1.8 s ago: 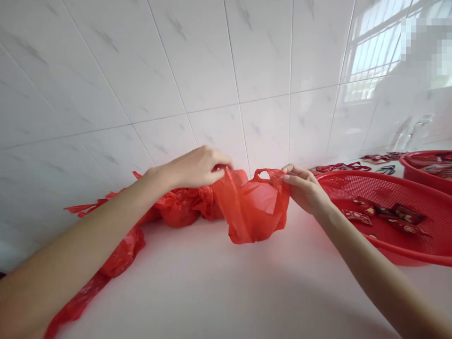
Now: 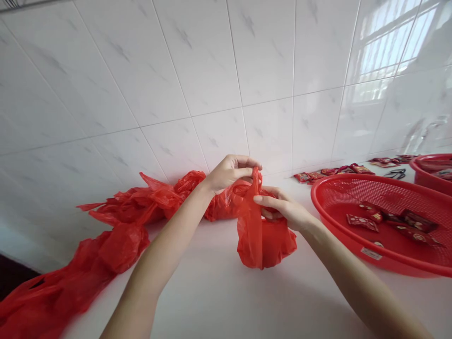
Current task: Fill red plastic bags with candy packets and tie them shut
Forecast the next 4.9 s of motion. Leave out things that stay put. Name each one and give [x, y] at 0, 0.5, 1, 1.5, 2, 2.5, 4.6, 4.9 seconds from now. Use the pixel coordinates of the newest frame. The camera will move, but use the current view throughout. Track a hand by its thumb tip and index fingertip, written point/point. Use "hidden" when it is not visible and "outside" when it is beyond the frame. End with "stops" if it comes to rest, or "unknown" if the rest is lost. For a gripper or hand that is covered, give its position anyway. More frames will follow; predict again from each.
filled red plastic bag: [264, 235] [269, 226] [277, 228] [274, 229] [269, 226] [262, 223] hidden [85, 306]
left hand: [261, 173]/[262, 171] [257, 189]/[257, 186] [263, 212]/[267, 211] [255, 185]/[267, 189] [264, 187]/[267, 194] [250, 182]/[249, 190] unknown
right hand: [253, 199]/[262, 206] [257, 183]/[263, 202] [261, 190]/[261, 195] [256, 193]/[259, 205] [267, 191]/[266, 195] [272, 209]/[263, 214] [277, 191]/[273, 190] [274, 197]/[271, 197]

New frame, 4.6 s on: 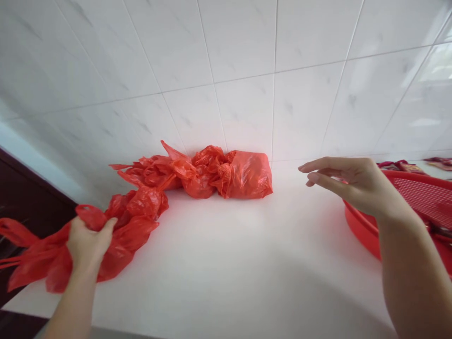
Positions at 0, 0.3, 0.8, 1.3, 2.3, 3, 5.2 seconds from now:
red plastic bag with loop handles: [224, 179] [224, 179] [222, 176] [212, 158] [275, 171] [274, 181] [270, 221]
right hand: [309, 176]/[301, 175] [301, 183]/[296, 183] [287, 207]/[278, 201] [281, 210]/[273, 202] [303, 182]/[292, 159] [321, 177]/[307, 161] [296, 229]/[287, 227]

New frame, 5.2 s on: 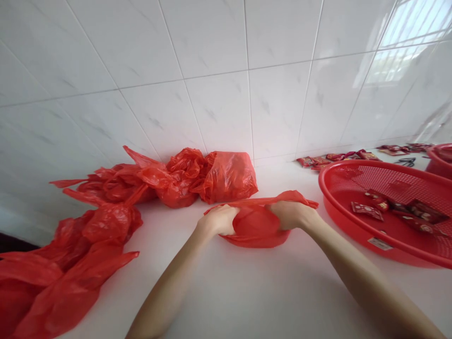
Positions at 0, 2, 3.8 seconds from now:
handful of red candy packets: [398, 210] [394, 216] [371, 209]
right hand: [284, 226]/[276, 225] [374, 224]/[360, 192] [358, 208]/[363, 213]

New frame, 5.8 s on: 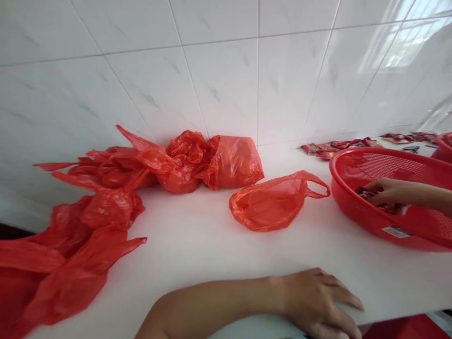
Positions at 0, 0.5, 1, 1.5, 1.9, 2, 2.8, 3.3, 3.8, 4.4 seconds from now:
handful of red candy packets: [380, 199] [377, 186] [374, 169] [259, 199] [249, 204] [250, 206] stops
left hand: outside/[354, 334] outside/[356, 336] [290, 260]/[294, 252] [247, 224]/[249, 215] [256, 236]/[260, 232] [253, 232]/[257, 227] [250, 222]/[253, 215] [241, 206]/[245, 205] [248, 210]/[248, 204] [248, 214]/[247, 209]

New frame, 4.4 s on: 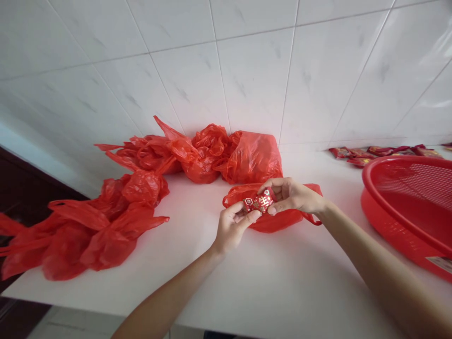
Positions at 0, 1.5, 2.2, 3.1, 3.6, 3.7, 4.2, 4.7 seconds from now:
red candy packet with gold lettering: [258, 202] [270, 225] [270, 226] [269, 227] [268, 217] stops
left hand: [261, 211]/[261, 206] [271, 222]/[272, 222] [271, 224]/[273, 227] [268, 218]/[269, 228] [267, 216]/[267, 225] [269, 219]/[269, 223] [270, 219]/[269, 226] [272, 226]/[272, 219]
right hand: [269, 213]/[262, 198] [273, 226]/[275, 229] [273, 226]/[277, 229] [273, 221]/[273, 227] [271, 224]/[269, 237] [272, 223]/[272, 235] [275, 221]/[281, 237] [274, 226]/[272, 233]

